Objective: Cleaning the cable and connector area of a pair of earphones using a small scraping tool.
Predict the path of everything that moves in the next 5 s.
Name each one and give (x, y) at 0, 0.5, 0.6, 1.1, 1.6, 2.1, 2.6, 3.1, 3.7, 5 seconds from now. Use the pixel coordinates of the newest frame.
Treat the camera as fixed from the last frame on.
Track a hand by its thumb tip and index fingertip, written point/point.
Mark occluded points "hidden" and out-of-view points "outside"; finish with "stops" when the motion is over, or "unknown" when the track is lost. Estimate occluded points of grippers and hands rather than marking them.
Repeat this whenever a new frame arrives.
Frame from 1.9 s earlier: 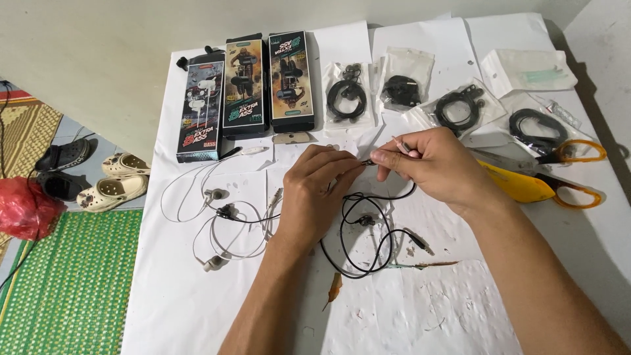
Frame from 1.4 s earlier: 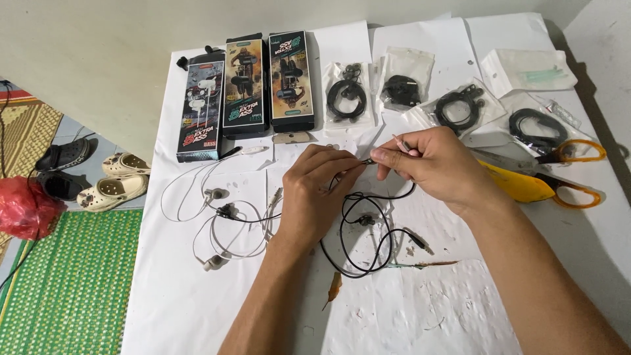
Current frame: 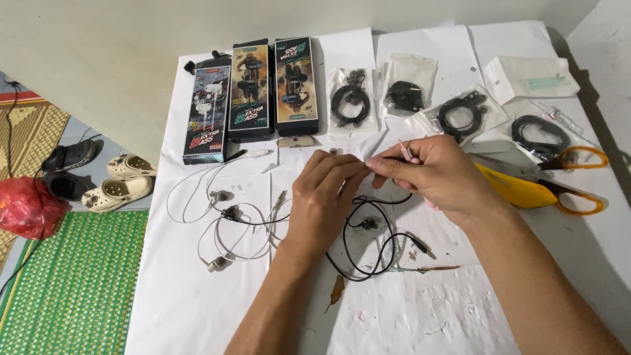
pink scraping tool: (409, 155) (415, 153) (415, 153) (410, 158) (420, 155) (422, 154) (426, 151) (418, 153) (409, 156) (410, 158)
left hand: (366, 164)/(367, 163) (363, 164)/(362, 164) (362, 166)/(364, 172) (358, 163)/(362, 170) (359, 167)/(363, 172) (355, 168)/(367, 180) (361, 172)/(361, 170) (364, 172)/(368, 169) (364, 161)/(366, 172) (355, 155)/(355, 161)
right hand: (375, 167)/(375, 170) (378, 163)/(375, 157) (378, 166)/(374, 160) (373, 163)/(370, 158) (379, 157)/(376, 152) (384, 155)/(379, 152) (384, 153)/(382, 151) (386, 149)/(382, 154) (370, 162)/(368, 157) (381, 153)/(370, 160)

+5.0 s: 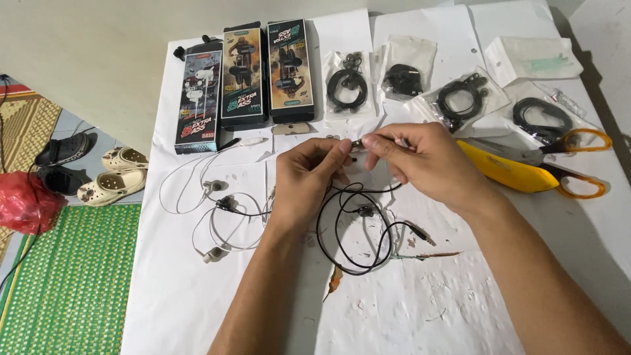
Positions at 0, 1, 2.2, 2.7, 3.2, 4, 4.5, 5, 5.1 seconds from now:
black wired earphones: (359, 203) (350, 229) (356, 202) (362, 202) stops
pink scraping tool: (404, 146) hidden (410, 112) (414, 144) (416, 133) (418, 137) (415, 141) (410, 146) (411, 147)
small black plastic remote cover: (230, 144) (217, 150) (348, 124) (364, 146) (383, 131) (356, 148) (353, 145) (358, 147) (359, 146)
left hand: (349, 144)/(350, 150) (349, 151)/(354, 154) (346, 151)/(356, 151) (349, 149)/(361, 165) (347, 150)/(360, 165) (342, 144)/(358, 152) stops
right hand: (375, 141)/(365, 149) (235, 133)/(238, 148) (371, 126)/(362, 114) (377, 151)/(375, 144) (393, 142)/(370, 124) (371, 150)/(374, 135) (368, 149)/(370, 138) (368, 151)/(369, 145) (366, 153)/(368, 146)

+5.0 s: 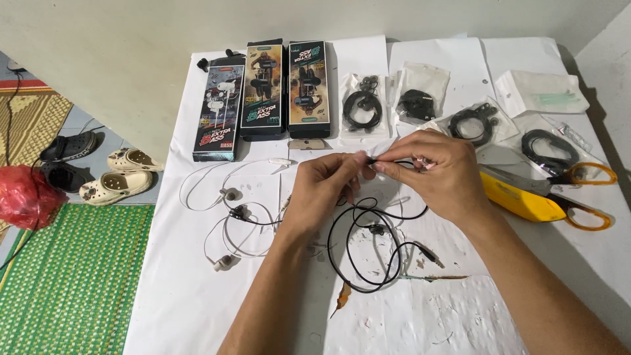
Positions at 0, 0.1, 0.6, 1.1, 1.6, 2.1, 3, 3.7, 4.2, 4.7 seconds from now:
pink scraping tool: (422, 164) (422, 165) (434, 162) (426, 168) (435, 165) (422, 166) (412, 170) (409, 169) (407, 164) (408, 162)
small black plastic remote cover: (372, 161) (373, 161) (374, 160) (373, 164) (379, 168) (378, 183) stops
left hand: (359, 158)/(367, 165) (367, 164)/(367, 163) (372, 168)/(373, 155) (369, 172)/(370, 162) (361, 161)/(363, 155) (366, 167)/(360, 151) (368, 169)/(358, 164) (371, 171)/(357, 174) (359, 173)/(362, 159) (360, 172)/(361, 170)
right hand: (380, 165)/(381, 159) (378, 167)/(380, 161) (386, 165)/(384, 155) (385, 163)/(381, 159) (390, 171)/(385, 157) (387, 168)/(380, 162) (387, 171)/(380, 169) (383, 172)/(378, 174) (379, 169)/(375, 164) (382, 164)/(375, 160)

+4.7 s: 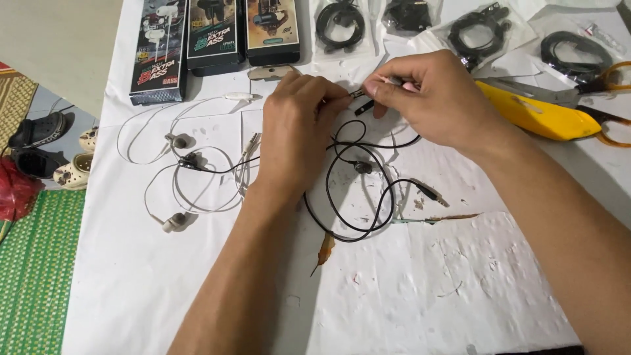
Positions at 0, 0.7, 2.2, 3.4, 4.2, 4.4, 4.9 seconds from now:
pink scraping tool: (406, 86) (408, 86) (403, 96) (400, 94) (407, 85) (413, 83) (425, 71)
left hand: (343, 104)/(344, 100) (343, 100)/(340, 90) (342, 106)/(335, 103) (347, 108)/(335, 107) (353, 96)/(336, 97) (349, 92)/(344, 88) (362, 100)/(357, 94)
right hand: (372, 92)/(363, 91) (372, 91)/(367, 88) (371, 108)/(359, 92) (364, 109)/(363, 105) (367, 87)/(369, 101) (361, 87)/(352, 71) (366, 75)/(368, 63)

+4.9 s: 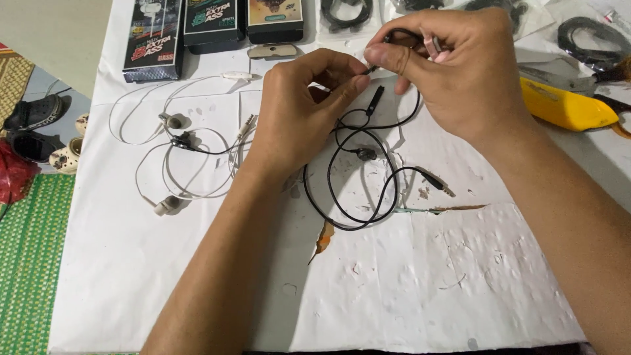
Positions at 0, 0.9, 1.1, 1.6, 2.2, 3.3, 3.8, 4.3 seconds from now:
pink scraping tool: (436, 51) (421, 58) (421, 58) (421, 63) (428, 49) (448, 62) stops
left hand: (367, 82)/(361, 76) (362, 78)/(359, 73) (357, 68)/(355, 56) (350, 78)/(353, 57) (358, 78)/(364, 50) (368, 68)/(368, 72) (365, 75)/(365, 79) (365, 81)/(361, 92)
right hand: (372, 55)/(374, 42) (369, 61)/(365, 43) (368, 63)/(364, 51) (368, 80)/(361, 50) (372, 60)/(372, 42) (411, 33)/(400, 18) (410, 21)/(395, 25) (404, 31)/(393, 36)

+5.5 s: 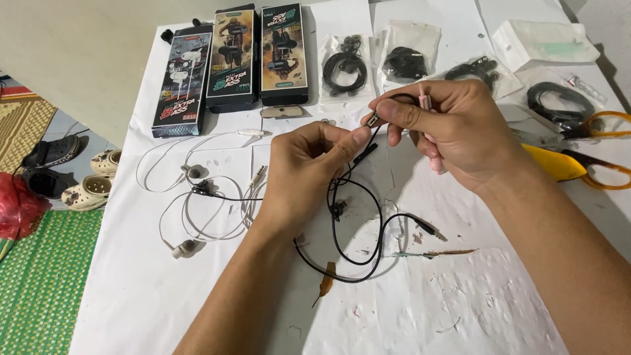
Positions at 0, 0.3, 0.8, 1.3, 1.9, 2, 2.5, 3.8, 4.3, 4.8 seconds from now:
black wired earphones: (355, 190) (353, 189) (354, 189) (353, 189) (354, 191) (354, 192) (356, 193) (366, 209) stops
pink scraping tool: (431, 133) (430, 133) (430, 128) (434, 118) (434, 120) (432, 121) (438, 121) (472, 132) (412, 147) (411, 148)
left hand: (359, 137)/(357, 152) (360, 136)/(358, 152) (362, 134)/(364, 139) (365, 138)/(369, 141) (359, 132)/(368, 146) (357, 132)/(366, 143) (355, 130)/(357, 130) (370, 172)/(374, 166) (371, 178)/(376, 171) (370, 179)/(379, 169)
right hand: (387, 109)/(383, 108) (387, 111)/(381, 105) (388, 110)/(385, 104) (379, 124)/(378, 107) (378, 127)/(376, 110) (376, 128)/(375, 111) (380, 127)/(379, 113) (478, 24)/(472, 72) (427, 62)/(421, 128) (431, 63)/(420, 124)

